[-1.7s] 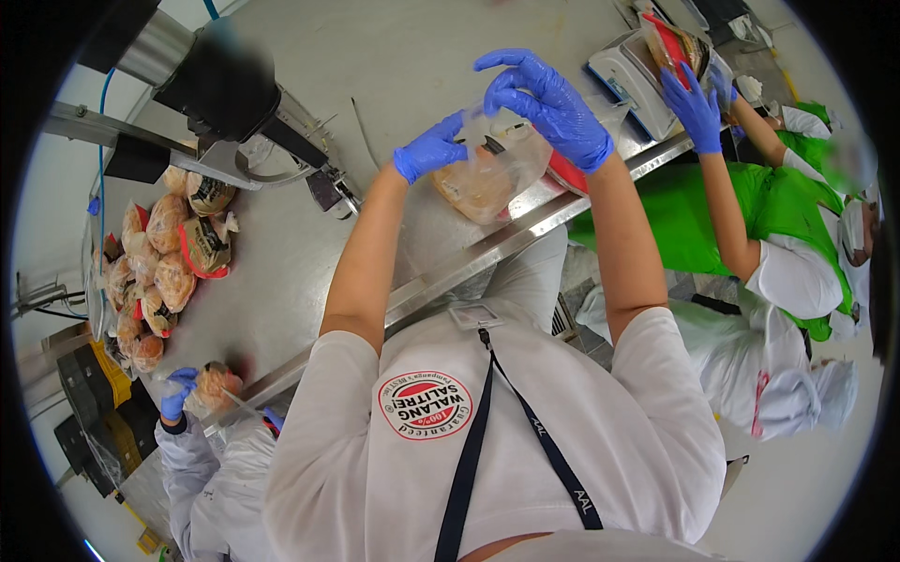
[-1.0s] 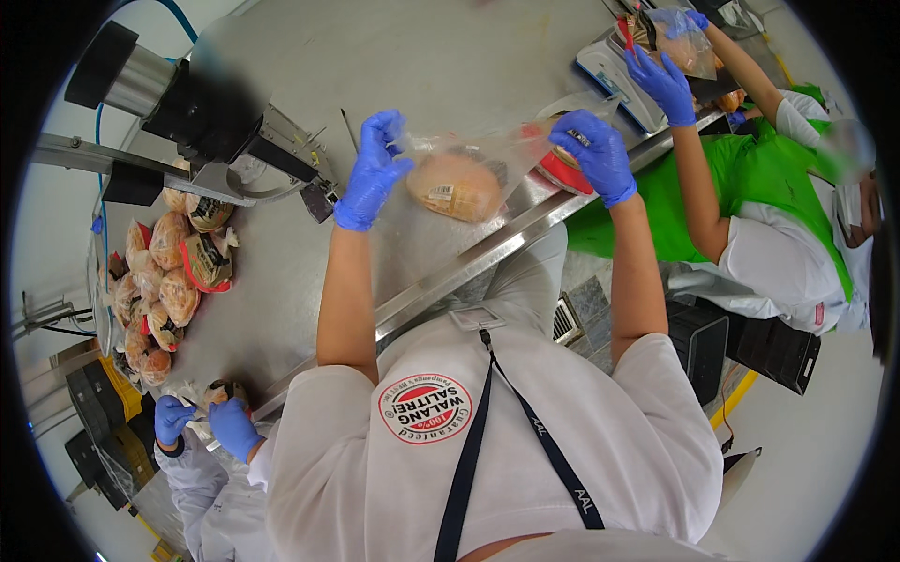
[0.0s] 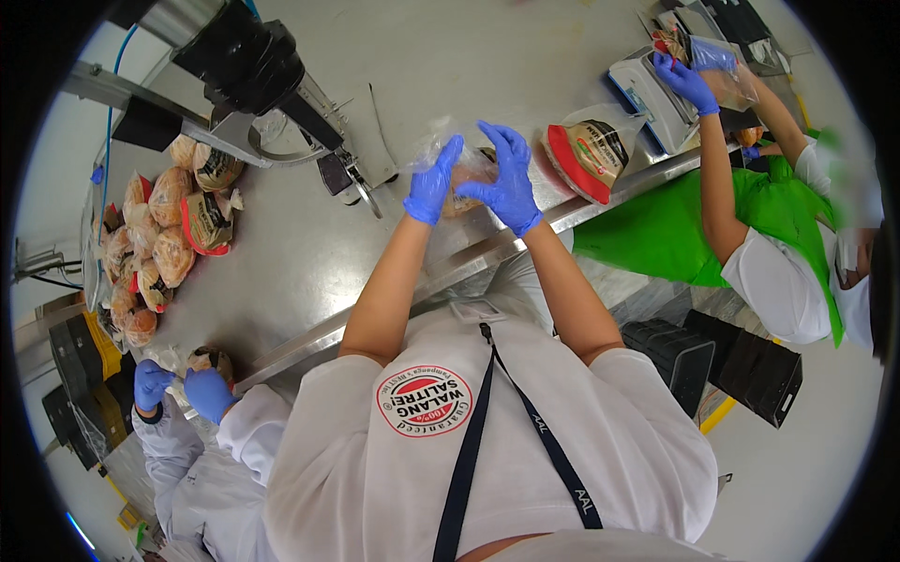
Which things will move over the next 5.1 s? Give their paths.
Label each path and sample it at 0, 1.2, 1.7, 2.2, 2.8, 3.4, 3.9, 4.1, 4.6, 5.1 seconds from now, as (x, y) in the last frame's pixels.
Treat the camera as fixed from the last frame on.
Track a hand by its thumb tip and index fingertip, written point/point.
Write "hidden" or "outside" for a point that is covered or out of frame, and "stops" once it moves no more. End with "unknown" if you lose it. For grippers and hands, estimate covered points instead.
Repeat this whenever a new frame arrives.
ham in clear bag with red and gold label: (465, 185) (461, 159) (440, 175) (438, 174) (482, 165) (479, 148) (441, 161) (410, 157) (393, 187) (389, 141)
left hand: (456, 152)/(461, 146) (435, 153)/(438, 144) (438, 163)/(442, 154) (434, 163)/(438, 158) (432, 132)/(457, 129) (414, 47)/(414, 85) (361, 116)/(363, 147) (339, 154)/(339, 177) (335, 166)/(351, 172) (344, 152)/(342, 154)
right hand: (468, 171)/(486, 133) (489, 125)/(464, 127) (451, 160)/(447, 146) (451, 158)/(446, 147) (510, 186)/(502, 171) (515, 130)/(486, 112) (477, 165)/(472, 103) (453, 226)/(472, 119) (411, 166)/(410, 134) (387, 112)/(393, 106)

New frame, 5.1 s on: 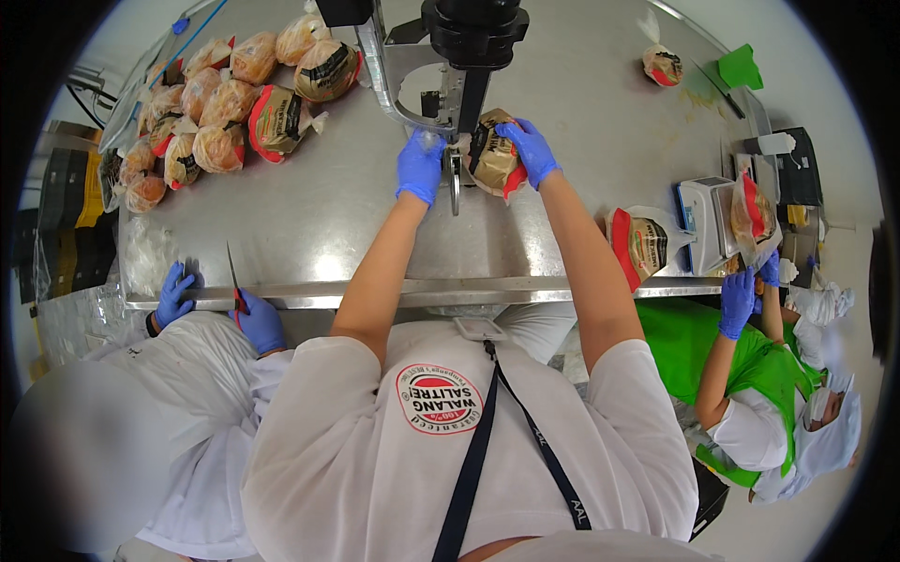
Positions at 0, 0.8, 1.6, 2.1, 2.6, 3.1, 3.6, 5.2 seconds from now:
ham in clear bag with red and gold label: (495, 153) (510, 174) (236, 188) (215, 234) (215, 234) (215, 234) hidden hidden
ham in clear bag with red and gold label: (638, 247) (638, 247) (634, 236) (610, 228) (523, 244) (518, 241) (506, 232) (552, 212)
left hand: (443, 139)/(439, 140) (466, 157)/(473, 159) (269, 185)/(240, 187) (249, 211)/(221, 203) (516, 252)/(514, 203) (529, 242)/(533, 212) (478, 197)/(475, 180) (555, 170)/(539, 169)
right hand: (500, 126)/(501, 123) (530, 140)/(506, 147) (673, 242)/(659, 239) (646, 219)/(625, 213) (570, 178)/(565, 187) (536, 241)/(559, 229) (587, 227)/(602, 219) (592, 211)/(580, 208)

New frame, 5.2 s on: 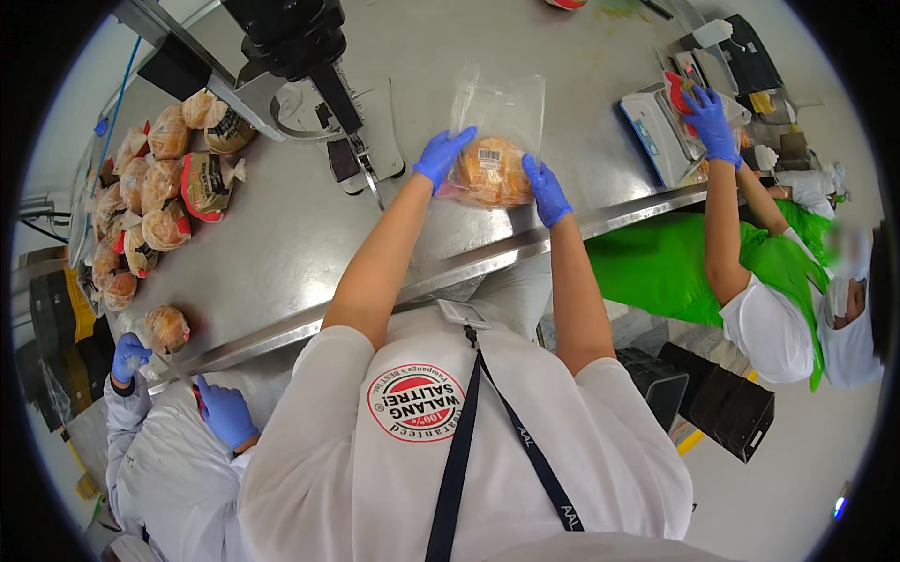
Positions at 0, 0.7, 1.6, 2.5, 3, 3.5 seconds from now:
ham in clear bag with red and gold label: (491, 171) (474, 187) (468, 193) (449, 181) (449, 197) (445, 207)
left hand: (475, 129)/(463, 134) (454, 124)/(464, 131) (449, 144)/(460, 147) (448, 171)/(448, 159) (434, 173)/(442, 169) (424, 185)/(434, 178)
right hand: (529, 157)/(519, 157) (513, 160)/(511, 154) (446, 212)/(476, 168) (460, 181)/(472, 161) (458, 179)/(459, 175) (452, 195)/(460, 187)

